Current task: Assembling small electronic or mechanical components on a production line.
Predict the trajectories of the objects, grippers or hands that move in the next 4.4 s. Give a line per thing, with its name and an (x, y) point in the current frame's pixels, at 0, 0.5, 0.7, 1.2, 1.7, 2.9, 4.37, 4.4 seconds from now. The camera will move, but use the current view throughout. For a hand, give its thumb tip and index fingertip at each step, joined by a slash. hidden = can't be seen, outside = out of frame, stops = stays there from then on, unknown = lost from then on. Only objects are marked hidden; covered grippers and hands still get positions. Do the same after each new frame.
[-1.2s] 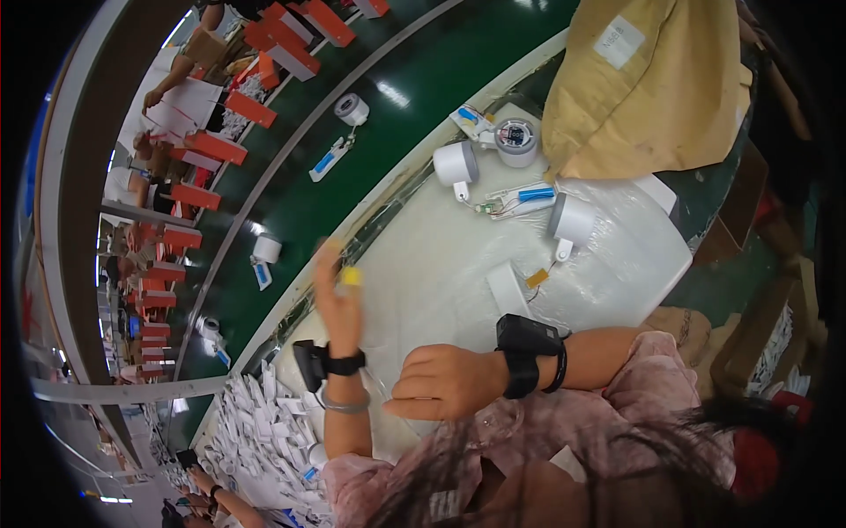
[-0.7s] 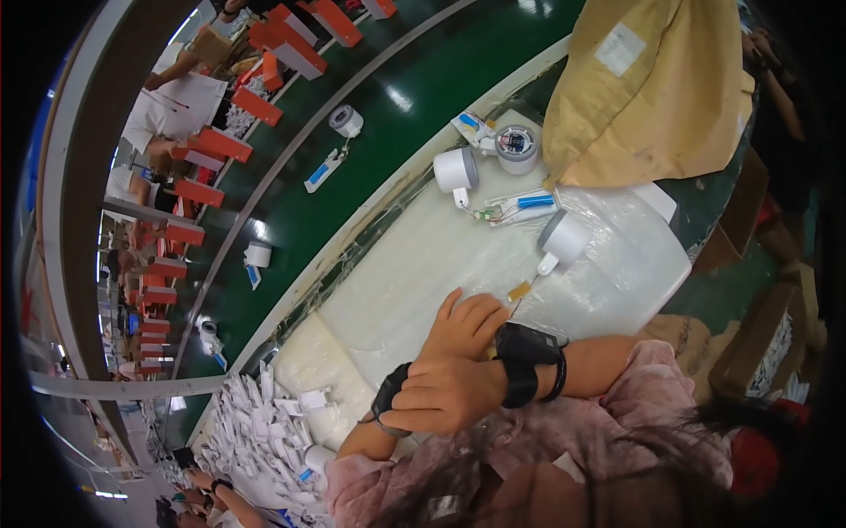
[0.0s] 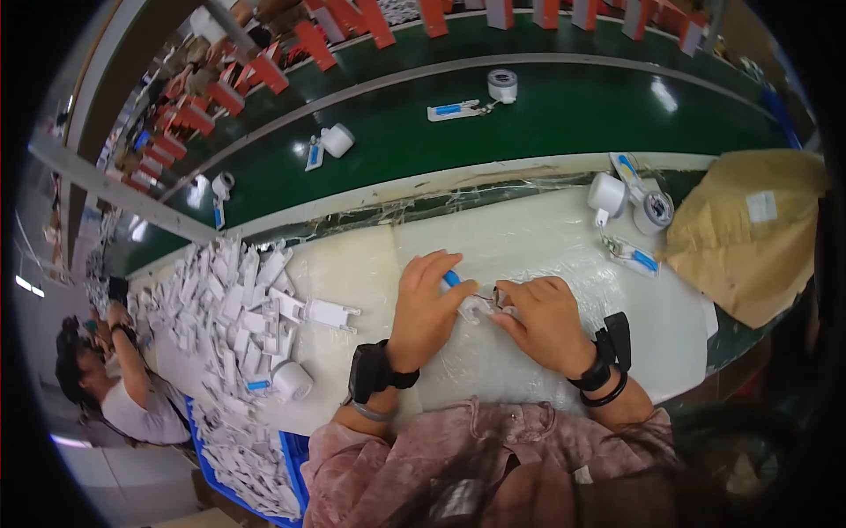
white handheld fan assembly with blue battery: (476, 302) (485, 299) (478, 303) (475, 297) (484, 308) (495, 316) (508, 316) (509, 316)
left hand: (447, 299)/(467, 285) (485, 330)/(487, 282) (487, 331)/(475, 282) (457, 298)/(473, 277) (474, 323)/(486, 287) (479, 343)/(494, 305) (498, 339)/(504, 302) (498, 340)/(505, 304)
right hand: (500, 320)/(500, 289) (514, 313)/(508, 288) (510, 322)/(501, 293) (512, 306)/(511, 295) (506, 318)/(504, 310) (510, 325)/(502, 318) stops

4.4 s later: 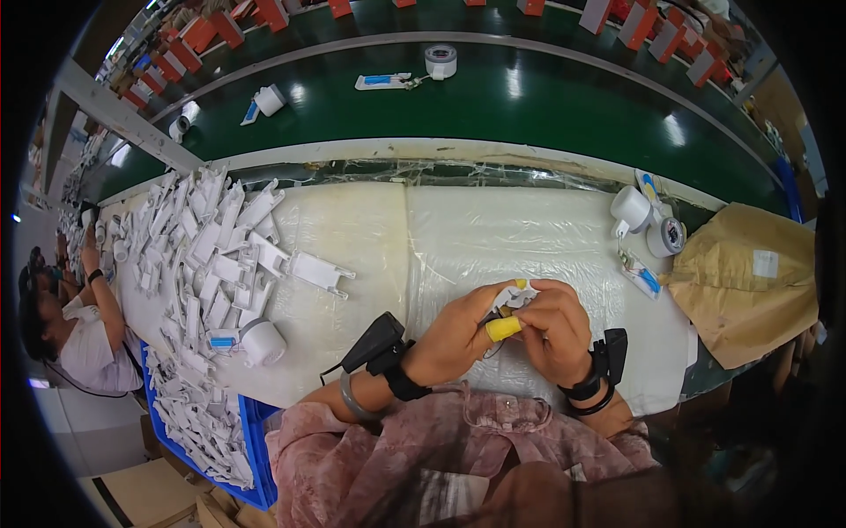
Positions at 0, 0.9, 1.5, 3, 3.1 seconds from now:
white handheld fan assembly with blue battery: (510, 306) (512, 305) (515, 305) (437, 112) (437, 112)
white handheld fan assembly with blue battery: (410, 75) (410, 75) (410, 75) (354, 82) (350, 82)
left hand: (505, 331)/(515, 294) (502, 322)/(517, 295) (503, 322)/(512, 296) (333, 95)/(337, 80) (333, 96)/(336, 82)
right hand: (515, 317)/(522, 315) (518, 316)/(522, 318) (519, 316)/(521, 319) (504, 315)/(505, 300) (504, 315)/(505, 301)

